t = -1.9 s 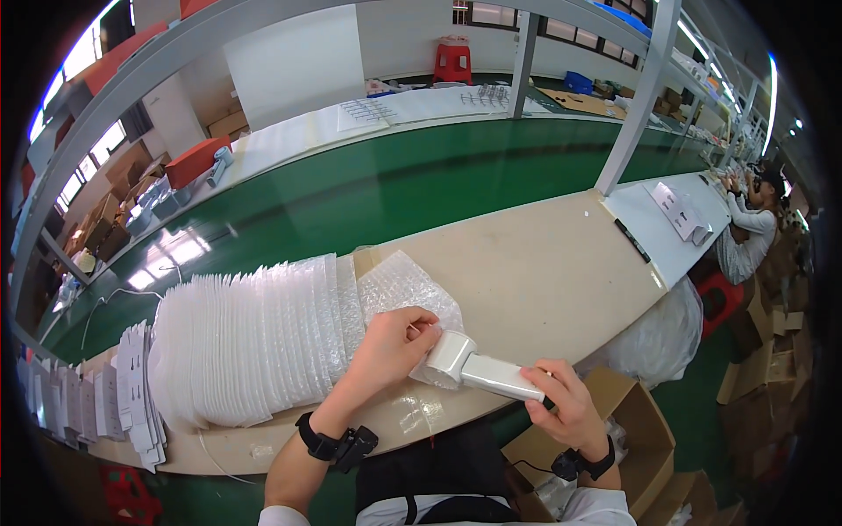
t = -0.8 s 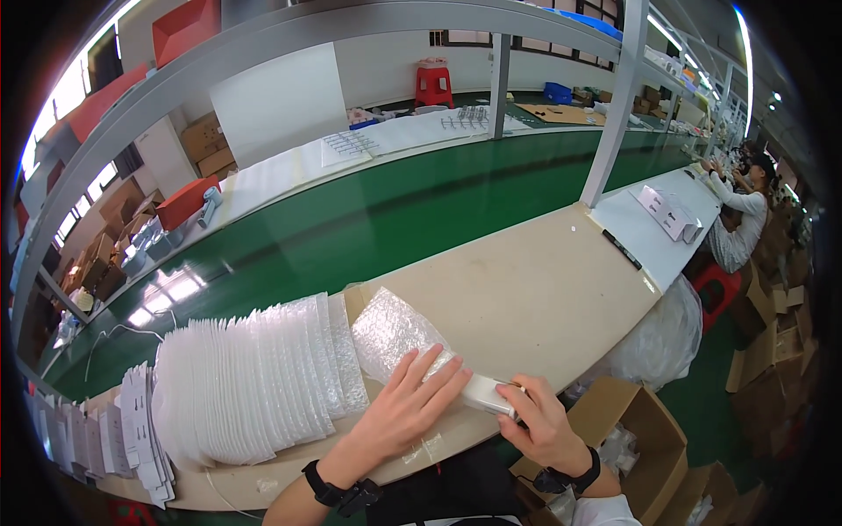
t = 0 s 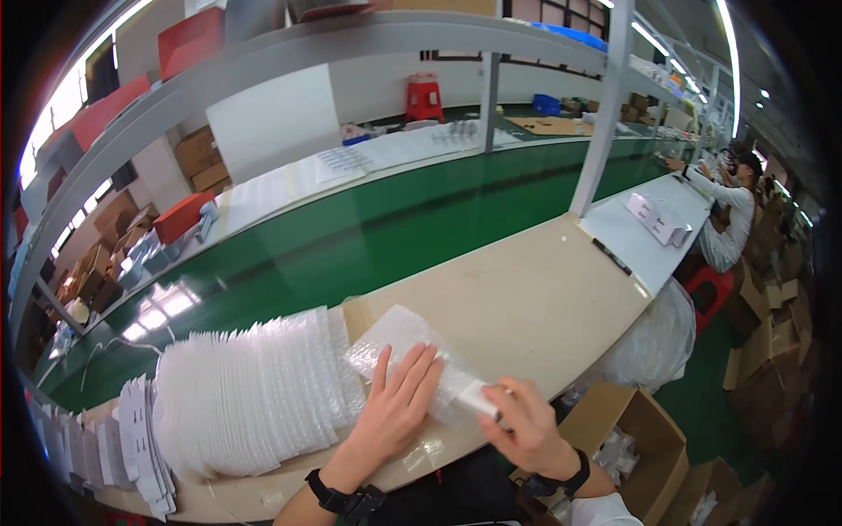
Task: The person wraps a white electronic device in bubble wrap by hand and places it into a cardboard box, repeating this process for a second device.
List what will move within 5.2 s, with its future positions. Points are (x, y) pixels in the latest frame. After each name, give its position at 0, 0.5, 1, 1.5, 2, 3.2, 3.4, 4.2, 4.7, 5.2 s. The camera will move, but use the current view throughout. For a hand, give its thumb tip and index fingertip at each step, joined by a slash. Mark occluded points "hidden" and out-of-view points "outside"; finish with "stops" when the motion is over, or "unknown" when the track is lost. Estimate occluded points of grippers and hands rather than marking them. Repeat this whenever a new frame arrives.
white handheld fan: (450, 383) (517, 399) (522, 410) (645, 426) (682, 429) (667, 489) (654, 481) hidden hidden hidden
clear bubble wrap bag: (412, 358) (526, 408) (527, 406) (646, 415) (685, 428) (668, 491) (654, 482) hidden hidden hidden
left hand: (424, 403)/(433, 369) (499, 404)/(495, 394) (451, 395)/(446, 375) (475, 422)/(468, 398) (459, 431)/(464, 419) (511, 438)/(500, 425) (524, 431)/(507, 423) (463, 434)/(458, 423) (427, 419)/(422, 411) (418, 421)/(415, 417)
right hand: (476, 424)/(481, 395) (565, 408)/(565, 369) (583, 399)/(583, 385) (666, 388)/(664, 375) (700, 428)/(703, 427) (669, 499)/(669, 497) (649, 501)/(648, 500) (577, 292)/(576, 297) (554, 246)/(551, 249) (549, 247)/(548, 250)

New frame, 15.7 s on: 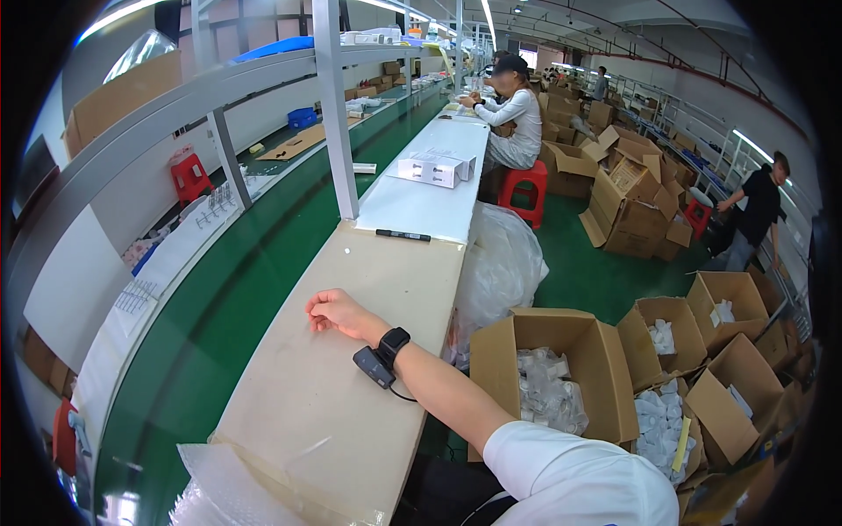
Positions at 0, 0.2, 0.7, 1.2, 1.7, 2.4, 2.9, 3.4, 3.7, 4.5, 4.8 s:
clear bubble wrap bag: (234, 489) (268, 489) (278, 478) (284, 480) (272, 488) (257, 520) outside outside (251, 524) (273, 504) (280, 487)

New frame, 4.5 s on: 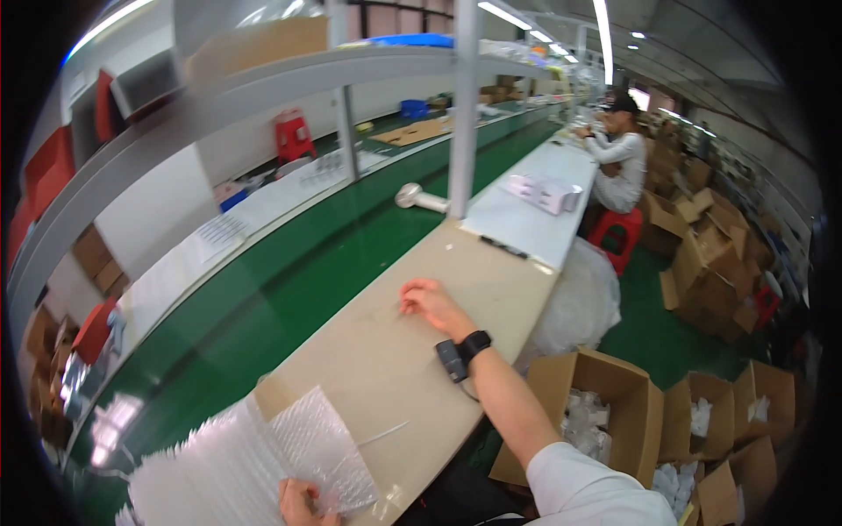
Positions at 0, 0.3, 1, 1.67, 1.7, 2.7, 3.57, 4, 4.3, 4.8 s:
white handheld fan: (422, 200) (422, 200) (422, 200) (422, 200) (422, 200) (374, 227) (352, 265) (346, 319) (375, 489) (373, 494)
clear bubble wrap bag: (325, 448) (341, 436) (350, 438) (312, 454) (310, 457) (293, 433) (295, 455) (289, 480) (278, 486) (283, 487)
left hand: (323, 499)/(314, 498) (349, 502)/(336, 489) (352, 504)/(340, 488) (317, 504)/(311, 508) (317, 504)/(310, 509) (314, 489)/(305, 487) (318, 505)/(308, 505) (299, 514)/(294, 520) (296, 514)/(290, 519) outside
right hand: (407, 296)/(402, 296) (417, 291)/(413, 290) (414, 293)/(410, 291) (393, 306)/(389, 304) (393, 306)/(389, 305) (384, 235)/(392, 229) (354, 289)/(370, 275) (347, 361)/(358, 341) (392, 519)/(378, 490) outside/(390, 497)

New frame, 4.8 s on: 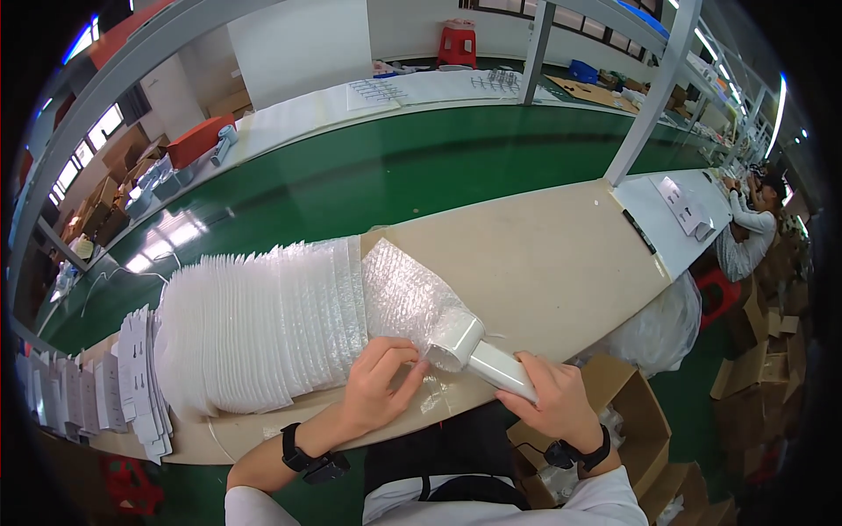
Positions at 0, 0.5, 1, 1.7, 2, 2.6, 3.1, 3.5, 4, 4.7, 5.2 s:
white handheld fan: (484, 358) (471, 366) (473, 380) (484, 366) (472, 379) (465, 397) (469, 400) (457, 385) (457, 388) (465, 383) (427, 353)
clear bubble wrap bag: (413, 301) (416, 306) (437, 322) (429, 327) (433, 326) (430, 346) (450, 354) (464, 343) (474, 358) (521, 370) (507, 376)
left hand: (419, 364)/(413, 358) (423, 375)/(439, 352) (436, 379)/(470, 347) (448, 385)/(459, 331) (447, 386)/(473, 357) (472, 400)/(497, 381) (480, 393)/(504, 369) (491, 395)/(508, 349) (489, 388)/(509, 348) (523, 398)/(542, 352) (506, 386)/(497, 345)
right hand: (500, 397)/(518, 359) (493, 399)/(512, 362) (522, 418)/(535, 380) (527, 405)/(543, 371) (510, 414)/(531, 383) (506, 432)/(525, 398) (521, 433)/(541, 395) (523, 424)/(544, 386) (538, 418)/(548, 384) (530, 403)/(559, 352) (518, 373)/(517, 331)

